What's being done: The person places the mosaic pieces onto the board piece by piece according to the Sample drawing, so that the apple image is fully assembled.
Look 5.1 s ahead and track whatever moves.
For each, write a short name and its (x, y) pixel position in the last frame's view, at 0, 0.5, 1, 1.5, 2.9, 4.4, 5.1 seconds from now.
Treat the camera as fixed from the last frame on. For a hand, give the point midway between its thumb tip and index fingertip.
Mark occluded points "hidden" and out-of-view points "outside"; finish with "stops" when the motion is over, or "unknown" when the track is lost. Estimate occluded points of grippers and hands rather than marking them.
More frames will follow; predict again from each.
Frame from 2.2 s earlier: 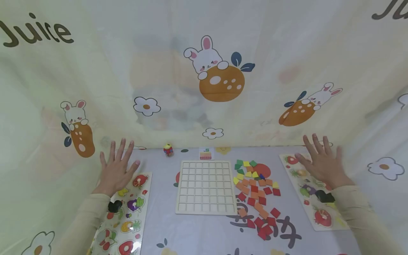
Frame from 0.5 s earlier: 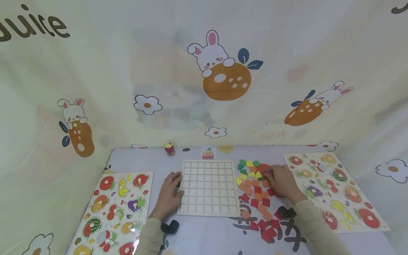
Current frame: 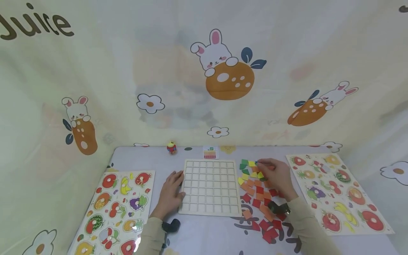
blue mosaic piece: hidden (228, 164) (209, 166) (203, 169) stops
right hand: (263, 161) (234, 164) (215, 165) (209, 169) (218, 165) (247, 165) (243, 156)

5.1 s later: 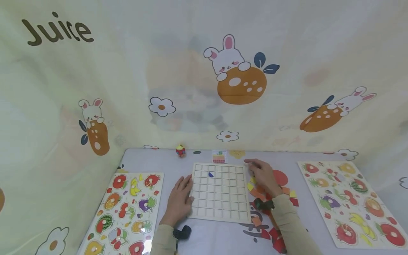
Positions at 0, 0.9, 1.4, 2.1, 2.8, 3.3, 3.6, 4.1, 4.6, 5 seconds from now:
green mosaic piece: hidden (243, 163) (233, 163) (221, 168) stops
right hand: (252, 161) (248, 161) (240, 161) (228, 167) (226, 168) (226, 167) (230, 162) (258, 162) stops

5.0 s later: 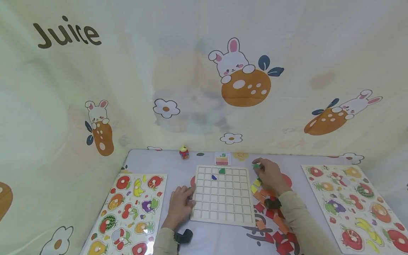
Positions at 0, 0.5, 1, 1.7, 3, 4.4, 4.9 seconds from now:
green mosaic piece: (257, 166) (242, 165) (230, 171) stops
green mosaic piece: hidden hidden hidden hidden (262, 178) (260, 173) (254, 169)
right hand: (259, 165) (248, 164) (236, 168) (236, 169) (264, 176) (265, 171) (260, 166)

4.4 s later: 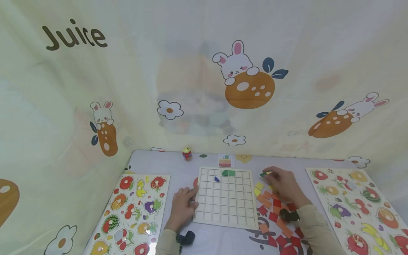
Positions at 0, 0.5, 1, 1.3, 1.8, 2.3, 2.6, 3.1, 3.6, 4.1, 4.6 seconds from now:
green mosaic piece: (263, 175) (257, 172) (243, 173) (236, 177) (232, 179) stops
green mosaic piece: (276, 175) (276, 175) (276, 175) (276, 175) (276, 175) (276, 175) (276, 175) (276, 175) (276, 175) (276, 173) (258, 170)
right hand: (268, 174) (263, 169) (249, 171) (243, 174) (239, 176) (237, 176) (238, 176) (269, 166) (279, 172) (278, 169) (263, 168)

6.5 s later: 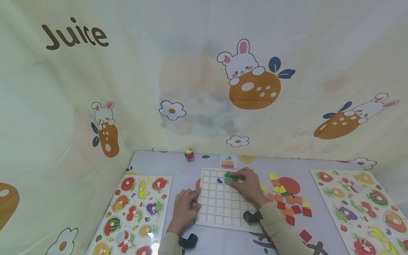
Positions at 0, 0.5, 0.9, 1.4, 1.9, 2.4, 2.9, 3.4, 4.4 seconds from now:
yellow mosaic piece: (282, 189) (282, 189) (282, 189) (282, 189) (282, 189) (282, 189) (283, 186) (274, 179) (270, 177)
right hand: (234, 178) (238, 178) (238, 178) (245, 174) (285, 183) (286, 187) (287, 183) (281, 176) (273, 176)

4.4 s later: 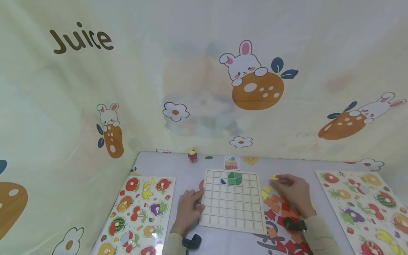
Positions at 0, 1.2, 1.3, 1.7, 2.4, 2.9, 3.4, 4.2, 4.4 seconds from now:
yellow mosaic piece: (274, 178) (266, 180) (267, 180) (267, 175) (256, 170) (239, 174) (219, 180) (209, 186) (209, 186)
right hand: (277, 177) (270, 179) (270, 179) (271, 173) (260, 167) (243, 171) (226, 179) (216, 184) (217, 184)

